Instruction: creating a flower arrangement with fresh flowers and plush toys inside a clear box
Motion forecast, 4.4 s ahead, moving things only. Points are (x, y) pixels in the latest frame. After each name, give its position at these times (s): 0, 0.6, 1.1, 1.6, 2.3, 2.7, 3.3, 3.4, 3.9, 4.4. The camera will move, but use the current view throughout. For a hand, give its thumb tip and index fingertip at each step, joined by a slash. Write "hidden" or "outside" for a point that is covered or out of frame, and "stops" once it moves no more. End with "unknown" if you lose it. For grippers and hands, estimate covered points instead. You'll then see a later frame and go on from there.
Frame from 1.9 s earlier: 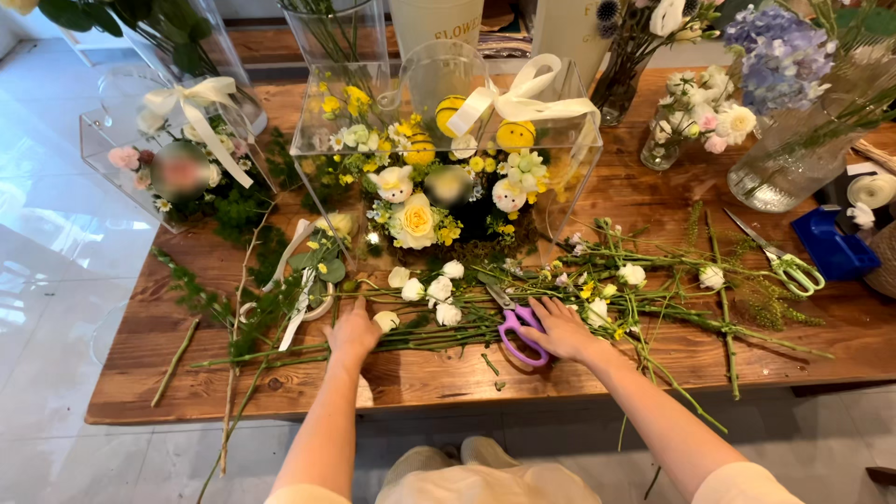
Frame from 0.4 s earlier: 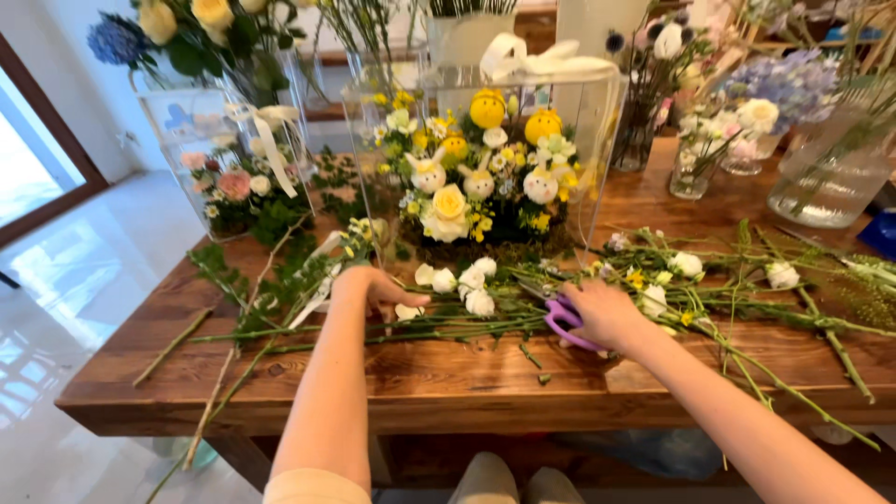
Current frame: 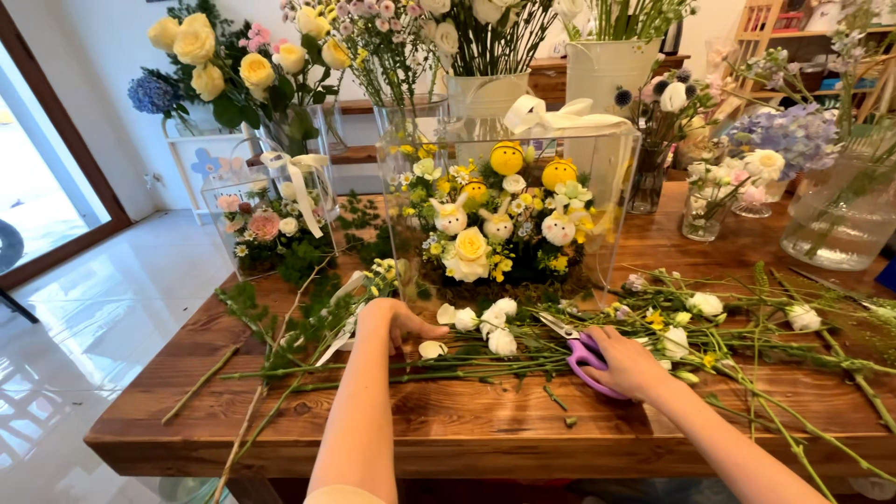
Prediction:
purple-handled scissors: (585, 353) (586, 354) (586, 354) (603, 336) (595, 340) (596, 334) (606, 331) (604, 320) (574, 339) (615, 332)
left hand: (450, 334)/(411, 322) (447, 329)/(411, 322) (448, 327)/(406, 320) (451, 325)/(409, 333) (442, 320)/(393, 299) (435, 319)/(395, 310) (430, 302)/(422, 299) (424, 301)/(417, 295) (392, 312)/(393, 308) (465, 282)/(466, 282)
right hand: (581, 370)/(582, 335) (579, 365)/(584, 339) (579, 368)/(585, 349) (580, 355)/(582, 341) (571, 353)/(577, 348) (572, 348)/(575, 338) (578, 348)/(589, 342) (579, 336)/(585, 332) (551, 353)/(553, 337) (593, 347)/(595, 327)

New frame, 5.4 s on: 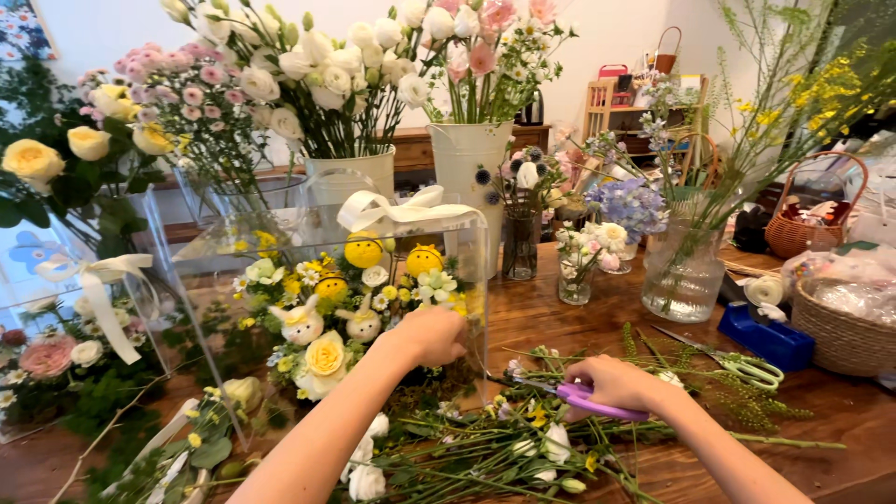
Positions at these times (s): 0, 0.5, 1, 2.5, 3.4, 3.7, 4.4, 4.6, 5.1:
purple-handled scissors: (581, 399) (646, 359) (625, 307) (591, 282) (593, 282) (594, 277) (659, 261) (690, 273) (764, 369)
branched globe thistle sprig: hidden hidden (492, 196) (492, 197) (481, 174) (480, 152) (497, 61) (513, 72) (531, 200)
globe thistle stem: hidden hidden (473, 176) (478, 178) (464, 161) (466, 137) (508, 207) (532, 246) (683, 497)
globe thistle stem: hidden hidden (535, 151) (519, 158) (502, 127) (504, 95) outside outside (623, 102)
left hand: (460, 351)/(444, 351) (553, 263)/(556, 262) (518, 228)/(514, 218) (513, 200)/(518, 183) (512, 155)/(513, 153) (515, 127)/(518, 124) (560, 30)/(568, 30) (588, 27)/(598, 27) (642, 162)/(647, 152)
right hand: (561, 421)/(569, 401) (620, 380)/(634, 367) (609, 325)/(616, 318) (579, 297)/(580, 287) (582, 296)/(583, 289) (579, 292)/(581, 282) (618, 273)/(623, 264) (645, 280)/(654, 269) (713, 363)/(720, 357)

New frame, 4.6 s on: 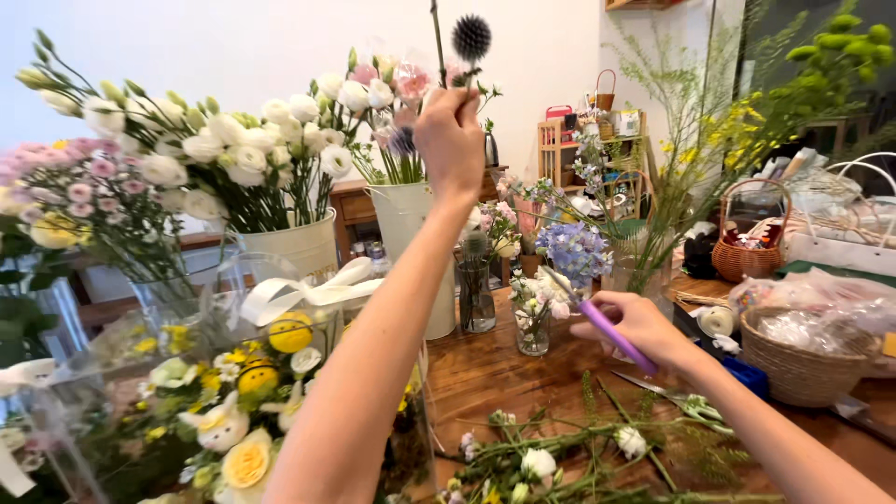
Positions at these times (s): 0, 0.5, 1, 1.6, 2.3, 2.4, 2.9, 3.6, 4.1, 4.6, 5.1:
purple-handled scissors: (605, 329) (689, 429) outside (657, 501) outside stops
branched globe thistle sprig: (406, 144) (438, 270) (472, 402) (492, 373) (505, 358) (510, 361) (510, 354) (525, 375) (514, 375) (559, 324) (575, 333)
globe thistle stem: (448, 348) outside outside stops
globe thistle stem: (470, 45) (496, 181) (433, 320) (464, 297) (458, 316) (463, 317) (496, 376) (544, 420) (548, 384) (529, 350) (531, 356)
left hand: (474, 96)/(483, 96) (528, 231)/(531, 222) (468, 349)/(469, 340) (489, 329)/(491, 318) (483, 336)/(480, 329) (485, 336)/(484, 330) (490, 365)/(503, 347) (461, 394)/(464, 398) (534, 411)/(519, 412) (515, 385)/(515, 390) (522, 394)/(525, 406)
right hand: (569, 335)/(579, 321) (645, 419)/(653, 409) (587, 503)/(594, 477) (621, 471)/(610, 429) (558, 380)/(548, 383) (561, 381)/(550, 385) (556, 388)/(547, 391) (583, 409)/(577, 408) (573, 407)/(565, 404) (599, 370)/(596, 364) (622, 375)/(613, 379)

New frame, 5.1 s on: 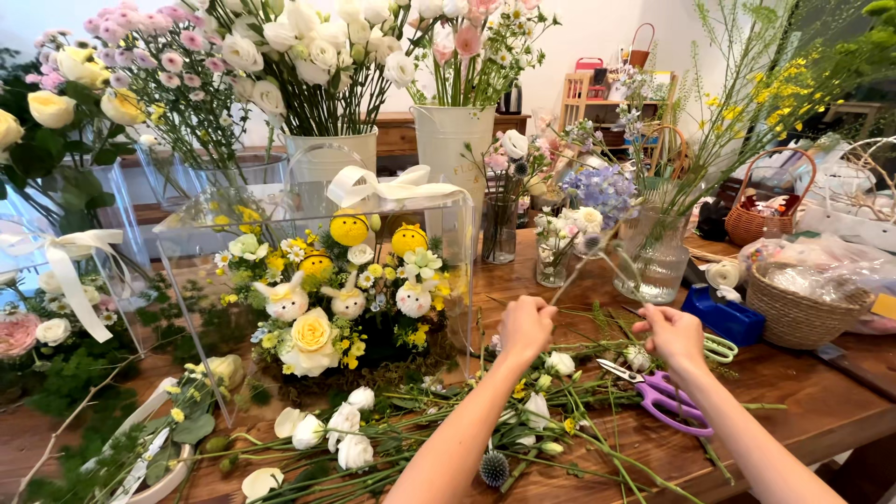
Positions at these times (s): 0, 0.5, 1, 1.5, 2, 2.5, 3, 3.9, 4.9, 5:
branched globe thistle sprig: (613, 262) (611, 237) (480, 235) (374, 286) (375, 277) (315, 283) (373, 273) (382, 264) (368, 267) (350, 273)
globe thistle stem: (570, 277) (543, 293) (502, 391) stops
left hand: (554, 311)/(554, 322) (538, 327)/(531, 329) (490, 291)/(484, 279) (389, 319)/(394, 323) (389, 321)/(394, 324) (344, 326)/(351, 334) (381, 318)/(387, 321) (387, 314)/(391, 323) (380, 315)/(386, 323) (374, 317)/(382, 324)
right hand: (647, 306)/(637, 310) (619, 291)/(612, 290) (480, 292)/(468, 300) (424, 367)/(416, 352) (477, 358)/(468, 352) (521, 346)/(510, 341) (589, 399)/(586, 402) (629, 406)/(627, 389) (667, 403)/(641, 370) (656, 398)/(644, 373)

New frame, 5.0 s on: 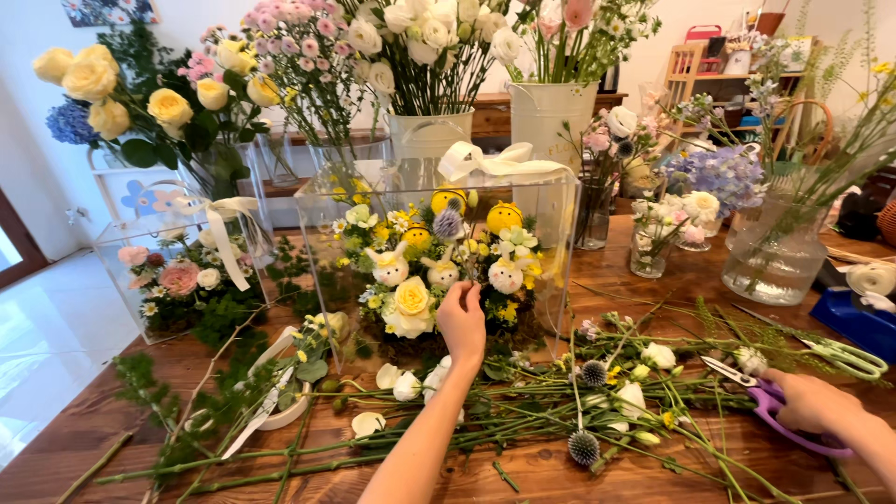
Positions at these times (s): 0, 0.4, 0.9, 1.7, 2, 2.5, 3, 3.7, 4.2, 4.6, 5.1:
purple-handled scissors: (770, 400) (735, 346) (642, 347) (719, 381) (721, 381) (718, 382) (726, 370) (677, 389) stops
branched globe thistle sprig: (456, 244) (419, 264) (544, 253) (671, 286) (693, 306) (663, 275) (411, 290) (362, 318) (335, 316) (336, 292) (366, 275)
left hand: (476, 286)/(482, 294) (462, 294)/(468, 301) (542, 290)/(546, 295) (648, 284)/(651, 296) (680, 317)/(681, 326) (661, 292)/(656, 298) (427, 305)/(430, 305) (370, 319)/(370, 326) (350, 322)/(356, 328) (346, 303)/(352, 304) (371, 277)/(375, 279)
right hand: (772, 402)/(758, 374) (714, 357)/(725, 338) (599, 347)/(603, 341) (653, 373)/(685, 399) (666, 379)/(696, 402) (668, 388)/(678, 392) (697, 384)/(704, 375) (674, 397)/(678, 367) (673, 403)/(675, 362) (672, 402)/(675, 361) (603, 345)/(605, 350)

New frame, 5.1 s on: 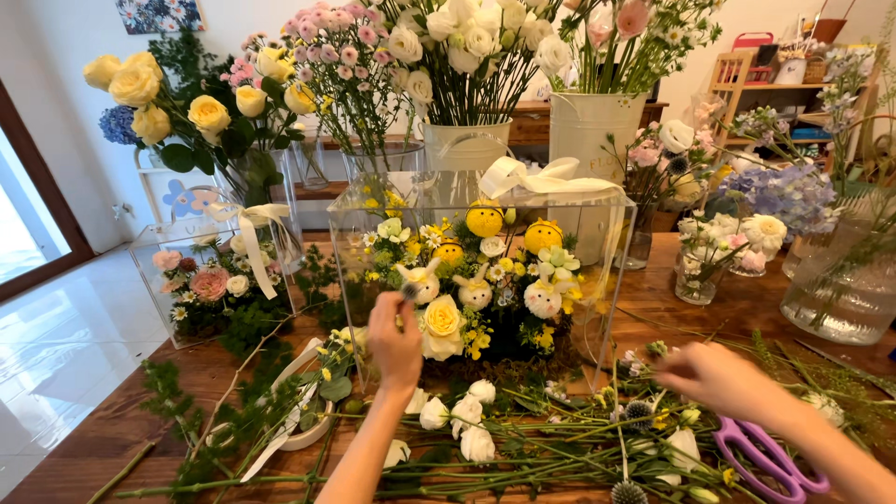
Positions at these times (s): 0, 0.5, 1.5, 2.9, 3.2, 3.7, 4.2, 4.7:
branched globe thistle sprig: (406, 297) (531, 318) (563, 318) (575, 320) (600, 330) (743, 305) (606, 309) (517, 345)
left hand: (411, 299)/(414, 301) (541, 333)/(544, 343) (393, 390)/(395, 384) (399, 394)/(396, 393) (516, 434)/(527, 434) (681, 492)/(677, 495) (551, 378)/(549, 366) (522, 363)/(525, 368)
right hand: (660, 386)/(661, 392) (541, 359)/(532, 348) (554, 338)/(550, 341) (557, 339)/(556, 332) (562, 332)/(561, 333) (672, 325)/(669, 322) (595, 336)/(588, 331) (519, 381)/(511, 384)

